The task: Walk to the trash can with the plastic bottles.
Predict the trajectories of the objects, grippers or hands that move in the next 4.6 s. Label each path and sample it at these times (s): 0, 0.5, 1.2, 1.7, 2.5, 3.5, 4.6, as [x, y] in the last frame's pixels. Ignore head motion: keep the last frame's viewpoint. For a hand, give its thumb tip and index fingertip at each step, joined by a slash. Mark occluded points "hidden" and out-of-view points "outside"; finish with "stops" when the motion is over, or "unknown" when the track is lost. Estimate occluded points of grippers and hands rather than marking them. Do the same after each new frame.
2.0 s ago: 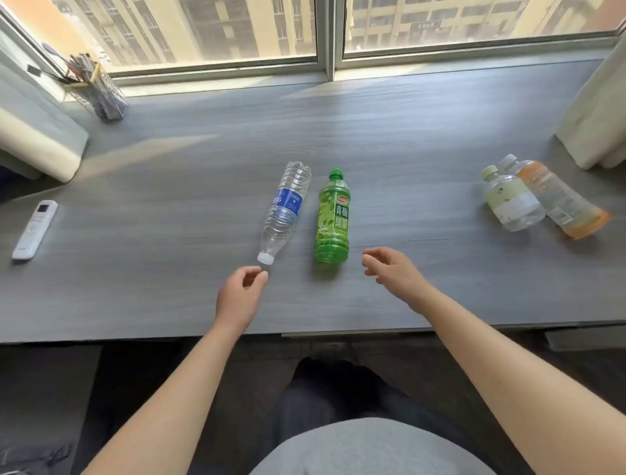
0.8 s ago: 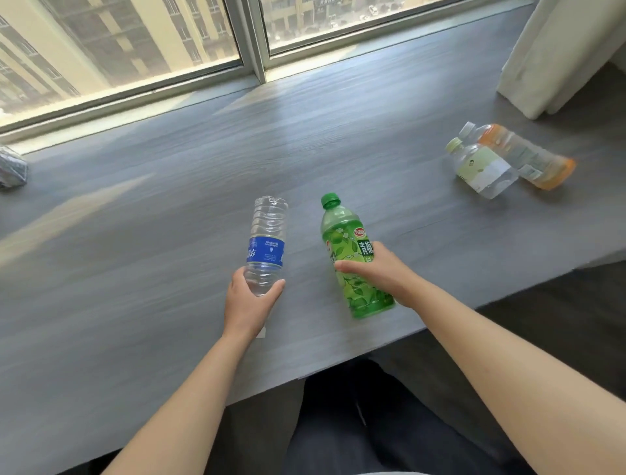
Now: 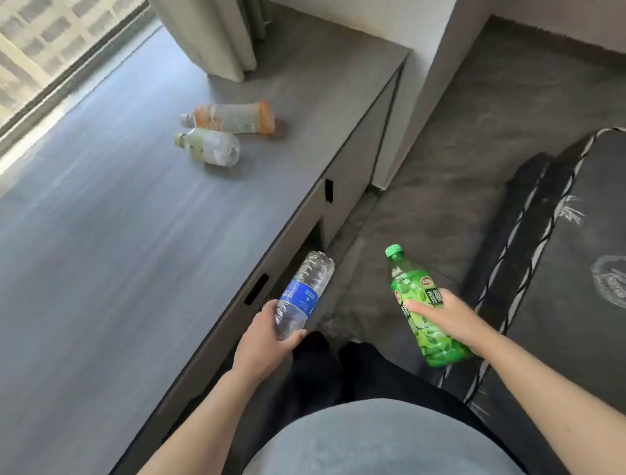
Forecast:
clear water bottle with blue label: [297, 303] [340, 269] [425, 184] [497, 92] [537, 15] outside outside
green tea bottle with green cap: [424, 309] [527, 372] outside outside outside outside outside
left hand: [306, 332]/[287, 306] [336, 292]/[317, 278] [416, 207]/[393, 197] [485, 114]/[465, 107] [528, 38]/[503, 38] outside outside
right hand: [402, 304]/[411, 306] [497, 364]/[511, 365] [596, 259]/[595, 271] [625, 218]/[625, 227] outside outside outside

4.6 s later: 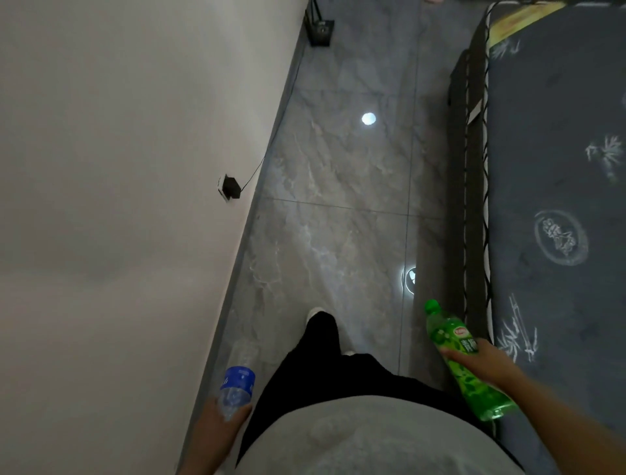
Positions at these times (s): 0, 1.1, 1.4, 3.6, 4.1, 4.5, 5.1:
clear water bottle with blue label: [237, 386] [287, 162] [289, 121] outside outside outside outside
green tea bottle with green cap: [467, 360] [469, 173] [459, 146] outside outside outside outside
left hand: [249, 407]/[234, 412] [298, 167]/[276, 170] [292, 128]/[281, 134] outside outside outside outside
right hand: [441, 352]/[463, 354] [449, 161]/[465, 179] [440, 135]/[460, 153] outside outside outside outside

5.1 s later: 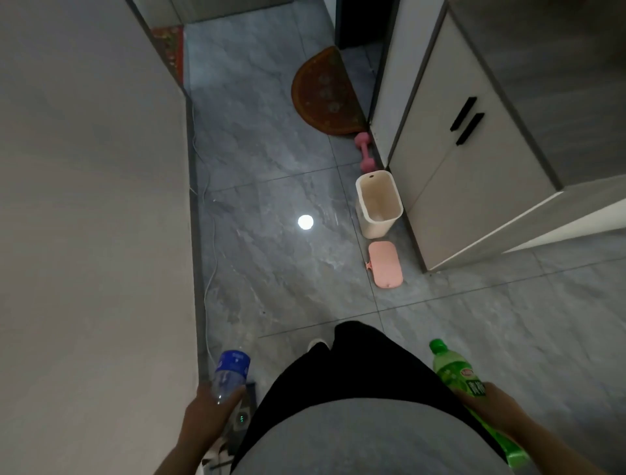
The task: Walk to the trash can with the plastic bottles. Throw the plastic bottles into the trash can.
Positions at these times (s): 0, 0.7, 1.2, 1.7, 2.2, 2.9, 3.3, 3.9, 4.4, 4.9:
clear water bottle with blue label: [231, 372] [223, 275] [224, 179] [257, 138] [298, 124] [373, 192] [375, 212] stops
green tea bottle with green cap: [471, 400] [422, 258] [385, 244] [384, 203] [357, 177] [359, 209] [357, 215] [381, 195] [373, 203] [372, 208]
left hand: [245, 390]/[219, 388] [235, 272]/[210, 277] [227, 169]/[212, 169] [263, 124]/[252, 124] [297, 111]/[297, 107] [367, 178]/[382, 175] [375, 201]/[386, 201] [369, 175]/[374, 176] [368, 174]/[372, 175] [367, 162]/[366, 166]
right hand: [452, 391]/[470, 407] [400, 241]/[420, 252] [366, 224]/[377, 243] [373, 177]/[381, 196] [352, 147]/[364, 171] [364, 191]/[371, 206] [360, 200]/[370, 210] [375, 187]/[390, 193] [369, 198]/[379, 199] [371, 196]/[372, 200]

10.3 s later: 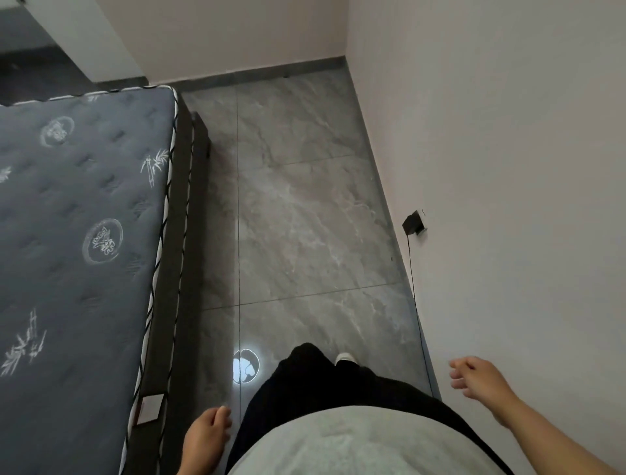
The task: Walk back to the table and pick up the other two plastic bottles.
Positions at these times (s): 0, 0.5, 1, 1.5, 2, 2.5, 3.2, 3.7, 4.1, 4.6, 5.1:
left hand: [226, 409]/[234, 420] [220, 286]/[226, 293] [232, 195]/[238, 200] [220, 150]/[226, 154] [217, 76]/[222, 84] [212, 62]/[218, 70] [196, 6]/[201, 10] [196, 16]/[203, 19] [162, 7]/[168, 5] [140, 10]/[147, 13] [95, 23]/[102, 24]
right hand: [460, 366]/[448, 370] [415, 280]/[410, 291] [401, 189]/[395, 195] [365, 110]/[360, 119] [347, 80]/[347, 89] [322, 15]/[321, 26] outside outside outside outside outside

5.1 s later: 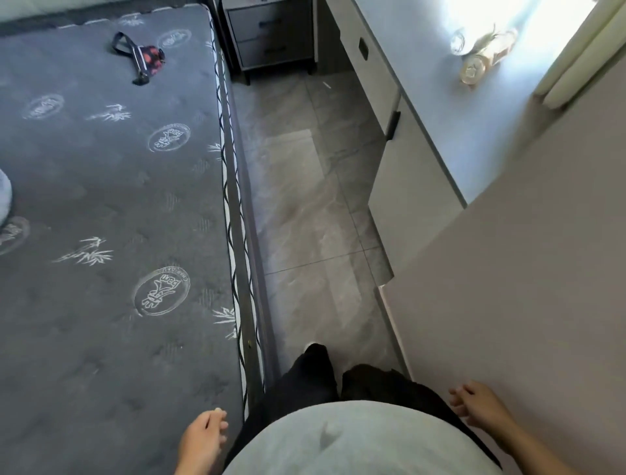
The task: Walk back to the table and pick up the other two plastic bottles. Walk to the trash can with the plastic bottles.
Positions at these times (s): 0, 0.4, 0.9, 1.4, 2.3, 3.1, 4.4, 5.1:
short bottle with pale green label: [472, 37] [472, 37] [472, 37] [472, 37] [472, 37] [472, 37] [455, 20] [391, 34]
tall bottle with orange label: [488, 56] [488, 56] [488, 56] [488, 56] [488, 56] [491, 50] [492, 29] [368, 71]
left hand: [217, 413]/[227, 420] [217, 293]/[226, 300] [213, 231]/[218, 241] [228, 129]/[233, 135] [312, 53]/[315, 56] [448, 20]/[443, 29] [457, 19]/[454, 28] [385, 29]/[400, 46]
right hand: [459, 392]/[449, 400] [427, 320]/[422, 325] [392, 189]/[383, 193] [383, 190]/[376, 196] [416, 62]/[411, 60] [476, 49]/[507, 55] [495, 22]/[491, 24] [382, 58]/[376, 76]

